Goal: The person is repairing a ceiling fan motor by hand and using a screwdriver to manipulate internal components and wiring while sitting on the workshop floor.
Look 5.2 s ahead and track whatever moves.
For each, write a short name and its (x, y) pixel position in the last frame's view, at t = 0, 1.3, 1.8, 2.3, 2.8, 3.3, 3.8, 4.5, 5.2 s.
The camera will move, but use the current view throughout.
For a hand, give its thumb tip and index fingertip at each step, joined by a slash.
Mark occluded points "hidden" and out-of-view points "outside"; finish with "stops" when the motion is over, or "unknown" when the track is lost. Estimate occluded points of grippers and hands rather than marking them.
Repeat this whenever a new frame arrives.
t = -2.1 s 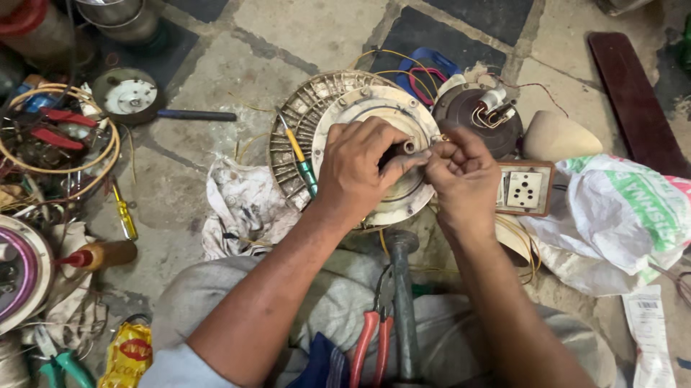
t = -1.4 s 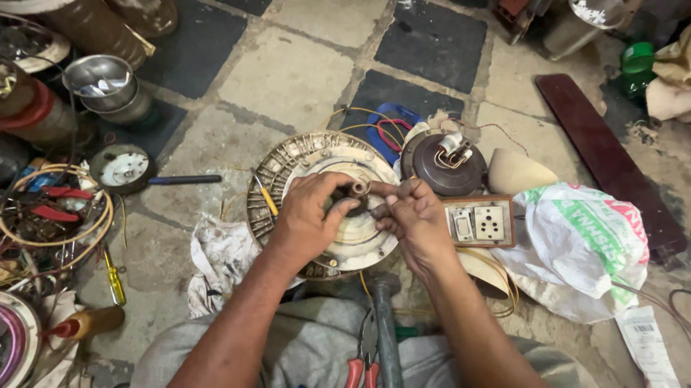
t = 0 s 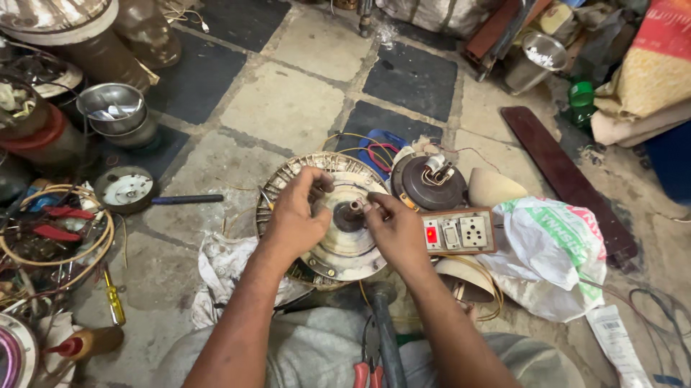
left hand: (325, 207)/(327, 182) (369, 214)/(367, 201) (348, 224)/(353, 202) (343, 220)/(351, 204) (342, 220)/(351, 203) (346, 220)/(351, 203) (344, 216)/(348, 200) (350, 214)/(368, 191) (347, 205)/(347, 195)
right hand: (368, 209)/(372, 198) (370, 213)/(368, 206) (364, 210)/(364, 205) (366, 223)/(361, 218) (357, 226)/(358, 215) (370, 219)/(370, 216) (372, 221)/(373, 221) (362, 210)/(361, 203) (357, 212)/(361, 205)

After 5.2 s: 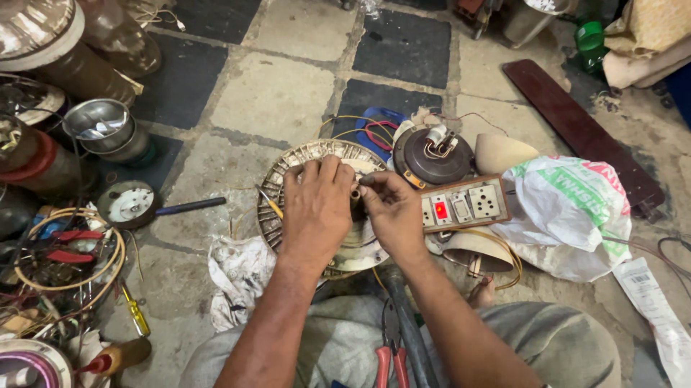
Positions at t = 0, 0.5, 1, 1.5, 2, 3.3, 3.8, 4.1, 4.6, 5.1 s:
cream ceiling fan motor: (333, 211) (332, 212) (338, 210) (339, 210) (338, 209) (338, 211) (340, 210) (341, 205) (351, 204) (349, 206)
left hand: (348, 186)/(347, 175) (342, 190)/(349, 172) (347, 199)/(351, 179) (344, 202)/(350, 183) (347, 200)/(349, 181) (349, 202)/(354, 181) (351, 201)/(354, 181) (351, 193)/(348, 179) (352, 191)/(355, 177) (357, 199)/(358, 183)
right hand: (362, 190)/(364, 182) (365, 191)/(363, 183) (367, 199)/(364, 196) (370, 206)/(365, 201) (368, 206)/(361, 199) (367, 201)/(363, 196) (371, 203)/(362, 195) (366, 200)/(360, 191) (366, 203)/(361, 198) (366, 204)/(364, 196)

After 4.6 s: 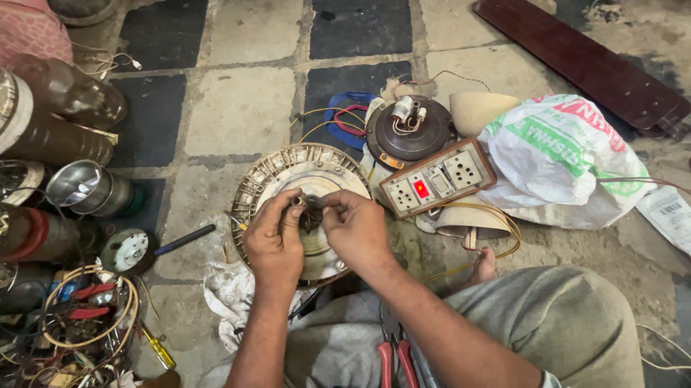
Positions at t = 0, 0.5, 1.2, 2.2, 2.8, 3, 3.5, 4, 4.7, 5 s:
green-handled screwdriver: hidden hidden hidden hidden hidden hidden hidden hidden (467, 232) (386, 211)
cream ceiling fan motor: (304, 217) (303, 219) (294, 228) (294, 234) (294, 232) (290, 234) (288, 222) (298, 227) stops
left hand: (297, 205)/(295, 191) (304, 213)/(300, 197) (291, 218)/(296, 196) (295, 220)/(293, 206) (296, 218)/(296, 204) (291, 219)/(291, 202) (301, 220)/(292, 200) (318, 216)/(294, 201) (297, 227)/(295, 205) (318, 214)/(297, 203)
right hand: (326, 209)/(320, 206) (325, 211)/(323, 202) (327, 216)/(329, 209) (320, 221)/(328, 220) (323, 217)/(327, 211) (320, 220)/(327, 213) (331, 211)/(328, 201) (415, 291)/(418, 283) (452, 235)/(459, 228) (384, 219)/(370, 200)

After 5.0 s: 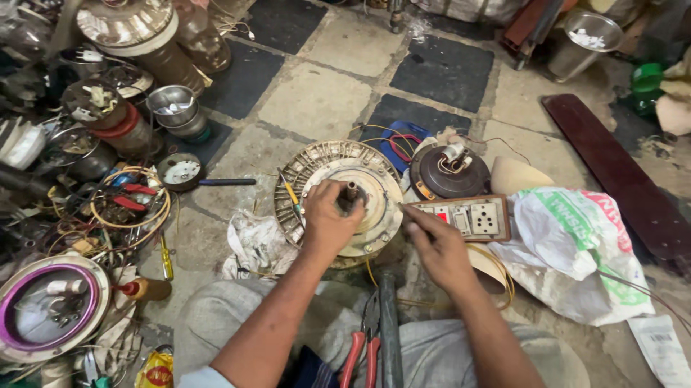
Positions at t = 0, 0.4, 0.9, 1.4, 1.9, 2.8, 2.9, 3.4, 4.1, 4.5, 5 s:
green-handled screwdriver: (416, 221) (378, 211) (380, 209) (380, 212) (378, 209) (383, 196) (382, 200) (386, 195) (449, 201) (434, 197) (438, 198)
cream ceiling fan motor: (343, 205) (344, 201) (345, 200) (346, 201) (347, 201) (349, 200) (346, 202) (336, 194) stops
right hand: (411, 226)/(406, 207) (384, 219)/(375, 198) (384, 216)/(374, 194) (386, 219)/(378, 198) (386, 219)/(376, 197) (366, 200)/(375, 202) (362, 200)/(369, 200) (364, 199)/(366, 196) (437, 214)/(451, 192) (427, 205)/(436, 192) (445, 206)/(449, 203)

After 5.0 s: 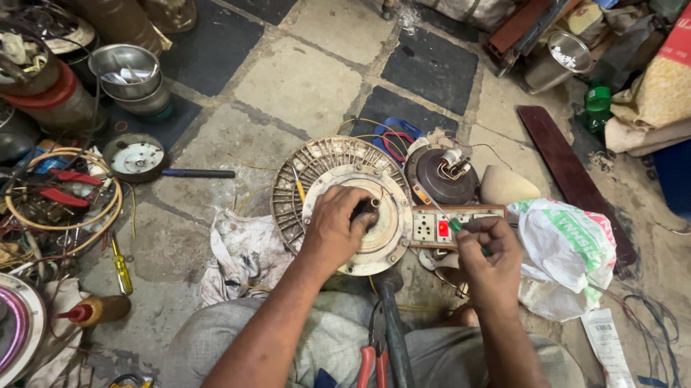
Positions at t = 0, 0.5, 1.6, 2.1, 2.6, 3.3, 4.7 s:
green-handled screwdriver: (455, 224) (443, 217) (399, 258) (422, 208) (428, 191) (443, 215) (421, 207)
right hand: (463, 233)/(465, 230) (454, 220)/(457, 208) (393, 269)/(398, 262) (412, 206)/(427, 196) (428, 183)/(436, 179) (455, 210)/(460, 205) (410, 201)/(424, 197)

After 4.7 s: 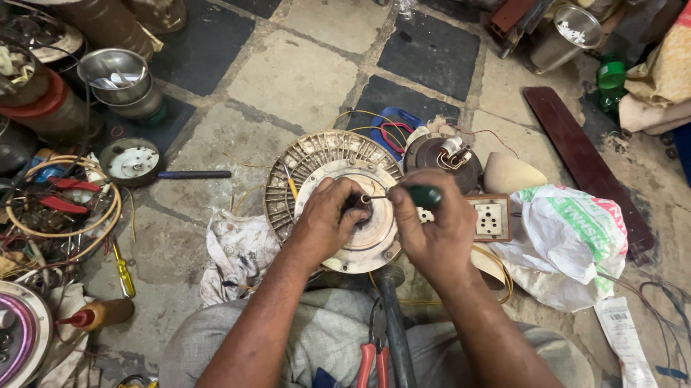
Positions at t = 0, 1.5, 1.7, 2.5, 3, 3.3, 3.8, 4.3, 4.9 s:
green-handled screwdriver: (408, 196) (404, 218) (386, 234) (323, 128) (426, 161) (416, 210) (304, 201) (420, 134) (416, 229)
right hand: (397, 191)/(411, 186) (396, 218)/(414, 208) (366, 233)/(383, 220) (310, 130)/(315, 114) (423, 136)/(439, 141) (409, 206)/(430, 197) (321, 207)/(321, 193) (389, 108)/(403, 122) (415, 226)/(429, 217)

